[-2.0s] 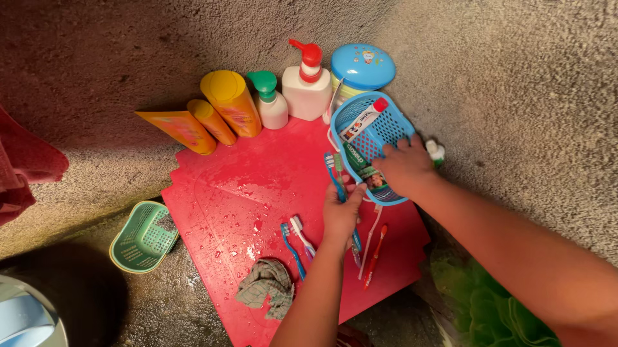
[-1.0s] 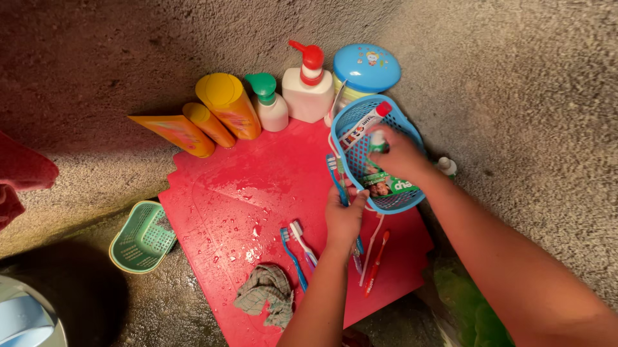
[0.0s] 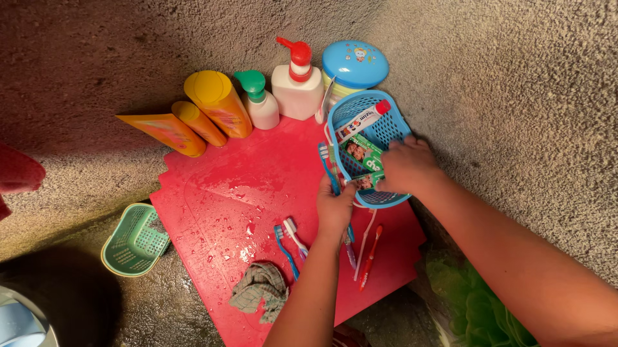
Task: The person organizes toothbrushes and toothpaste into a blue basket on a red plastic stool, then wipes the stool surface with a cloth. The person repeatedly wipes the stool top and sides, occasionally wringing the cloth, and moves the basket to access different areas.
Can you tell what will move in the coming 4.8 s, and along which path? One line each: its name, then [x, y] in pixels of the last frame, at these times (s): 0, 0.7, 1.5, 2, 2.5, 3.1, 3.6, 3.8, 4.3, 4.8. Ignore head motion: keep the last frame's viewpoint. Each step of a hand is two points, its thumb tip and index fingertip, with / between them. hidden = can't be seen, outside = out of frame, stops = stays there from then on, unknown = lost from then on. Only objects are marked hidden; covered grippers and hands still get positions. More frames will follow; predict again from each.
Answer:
white toothpaste tube with red cap: [362, 120] [362, 120] [362, 120] [362, 120] [362, 120] [362, 120] [360, 129] [363, 143] [365, 153] [359, 143]
small green Closeup toothpaste tube: [368, 154] [360, 155] [365, 180] [365, 179] [366, 180] [367, 178] [377, 171] stops
blue toothbrush with striped bristles: [334, 183] [334, 182] [334, 182] [335, 183] [334, 183] [333, 183] [332, 182] [331, 181] [345, 190] [343, 190]
right hand: [383, 189]/[392, 167] [380, 195]/[368, 145] [382, 186]/[369, 169] [383, 174]/[380, 172] [382, 189]/[374, 172] [379, 170]/[372, 161] [376, 127]/[369, 124] [377, 141]/[378, 143] [383, 156]/[380, 156] [382, 151]/[382, 151]

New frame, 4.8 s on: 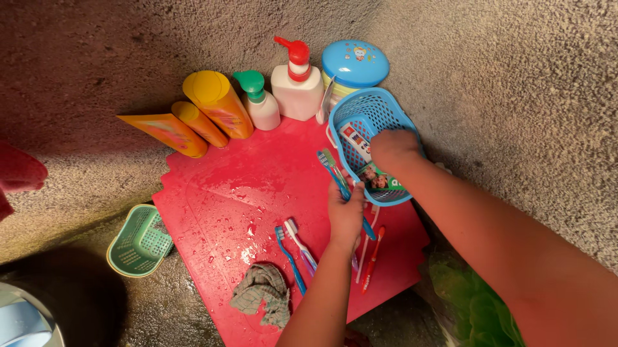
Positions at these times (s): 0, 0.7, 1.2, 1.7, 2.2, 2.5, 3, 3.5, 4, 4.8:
white toothpaste tube with red cap: [361, 145] [366, 149] [371, 157] [377, 168] stops
green toothbrush: [338, 172] [335, 169] [340, 168] [330, 171] [369, 212] [429, 156] [379, 144] [374, 127] stops
blue toothbrush with striped bristles: [345, 192] [340, 192] [342, 191] [332, 193] [337, 212] [306, 213] [317, 223] [318, 222] [343, 192] [368, 133]
left hand: [361, 184]/[350, 172] [358, 187]/[350, 174] [359, 185]/[352, 172] [336, 179]/[344, 172] [345, 215]/[357, 209] [314, 210]/[321, 200] [324, 221]/[334, 213] [326, 220]/[336, 214] [346, 204]/[347, 201] [330, 229]/[330, 223]
right hand: [384, 152]/[384, 152] [382, 152]/[370, 142] [387, 160]/[378, 150] [379, 135]/[373, 119] [362, 187]/[357, 187] [441, 138]/[447, 121] [384, 138]/[386, 133] [386, 135]/[386, 134] [343, 194]/[339, 187] [372, 127]/[373, 129]

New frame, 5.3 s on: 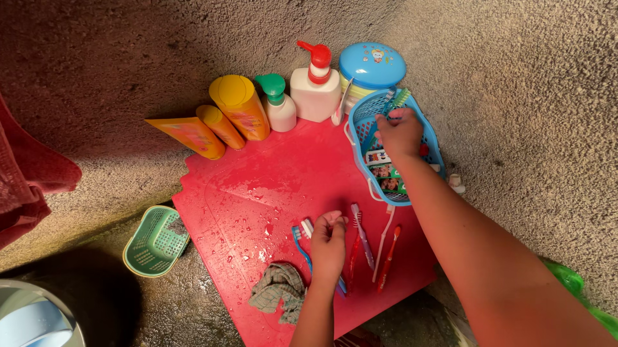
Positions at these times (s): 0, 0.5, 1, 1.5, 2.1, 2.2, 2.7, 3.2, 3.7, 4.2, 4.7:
white and light blue toothbrush: [310, 232] [310, 232] [310, 232] [310, 232] [310, 232] [329, 264] [343, 228] [406, 115] [378, 115] stops
left hand: [339, 221]/[339, 215] [334, 218]/[335, 212] [329, 226]/[331, 221] [314, 227]/[316, 222] [305, 248]/[310, 246] [316, 258]/[318, 250] [346, 241]/[341, 229] [367, 191]/[362, 176] [372, 195]/[367, 181] [359, 197]/[359, 188] [293, 240]/[297, 239]
right hand: [378, 117]/[389, 116] [387, 116]/[392, 115] [372, 139]/[388, 123] [378, 128]/[390, 119] [324, 237]/[323, 233] [320, 244]/[324, 238] [340, 211]/[344, 215] [406, 104]/[404, 113] [375, 111]/[375, 117] [376, 118]/[375, 125] [324, 233]/[322, 232]

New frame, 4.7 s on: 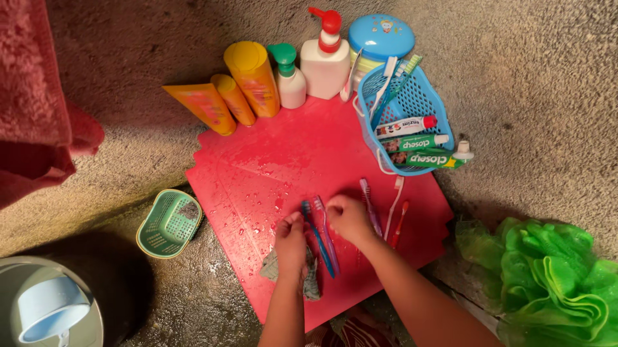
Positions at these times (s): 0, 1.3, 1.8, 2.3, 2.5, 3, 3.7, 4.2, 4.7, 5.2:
purple toothbrush with pink head: [326, 236] [457, 84] [392, 83] [378, 91] [382, 99] stops
blue toothbrush with curved handle: [319, 239] [319, 239] [319, 239] [319, 239] [319, 239] [319, 239] [321, 211] [406, 119] [401, 97] [381, 100]
left hand: [298, 216]/[301, 216] [360, 178]/[359, 164] [358, 164]/[358, 153] [354, 163]/[354, 152] [349, 163]/[349, 152] [295, 206]/[297, 200] [321, 232]/[318, 222] [343, 192]/[340, 177] [347, 195]/[348, 187] [344, 195]/[344, 188]
right hand: [328, 209]/[326, 209] [455, 88]/[463, 81] [393, 91]/[398, 88] [382, 98]/[387, 97] [388, 89]/[395, 85] [321, 184]/[319, 181] [319, 202]/[322, 199] [396, 136]/[395, 132] [399, 100]/[402, 102] [374, 109]/[381, 106]

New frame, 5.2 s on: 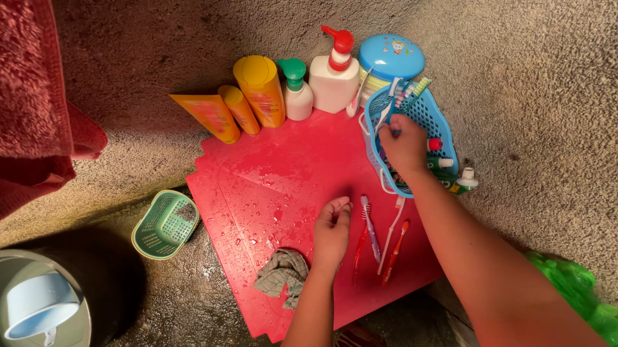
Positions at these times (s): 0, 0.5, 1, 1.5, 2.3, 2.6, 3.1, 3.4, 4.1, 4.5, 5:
lilac toothbrush: [371, 227] [371, 227] [374, 225] [373, 216] [426, 125] [381, 115] [374, 111] [378, 114] stops
red toothbrush: [360, 246] [360, 246] [360, 246] [360, 246] [360, 246] [360, 246] [360, 246] [360, 246] [359, 227] [391, 208] [419, 114]
left hand: [347, 209]/[348, 201] [346, 204]/[345, 198] [351, 232]/[351, 226] [353, 232]/[352, 224] [353, 210]/[353, 201] [352, 211]/[352, 202] [345, 209]/[346, 200] [345, 213]/[346, 206] [359, 245]/[353, 244] [376, 230]/[378, 222] [365, 223]/[367, 216]
right hand: [382, 124]/[389, 121] [385, 123]/[390, 120] [372, 211]/[374, 208] [369, 214]/[372, 210] [424, 125]/[426, 118] [379, 112]/[382, 110] [373, 114]/[380, 111] [387, 117]/[390, 117] [384, 208]/[385, 208] [395, 199]/[386, 193] [423, 103]/[425, 102]

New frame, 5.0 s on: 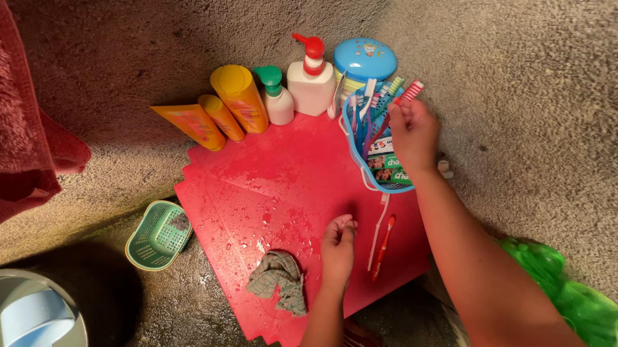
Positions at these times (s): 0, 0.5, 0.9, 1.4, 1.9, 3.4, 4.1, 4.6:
red toothbrush: [390, 116] [380, 120] [376, 114] stops
pale pink toothbrush: [377, 231] [377, 231] [377, 231] [377, 231] [377, 231] [415, 136] [353, 117] [350, 118]
left hand: [349, 224]/[352, 217] [347, 219]/[348, 212] [346, 215]/[348, 208] [352, 211]/[354, 202] [373, 217]/[373, 211] [339, 217]/[332, 202] [344, 211]/[342, 199] [343, 206]/[342, 196]
right hand: [394, 105]/[397, 104] [375, 109]/[378, 111] [375, 107]/[381, 106] [387, 107]/[390, 105] [416, 199]/[411, 191] [415, 141]/[411, 136] [356, 115]/[360, 112] [356, 124]/[358, 124]

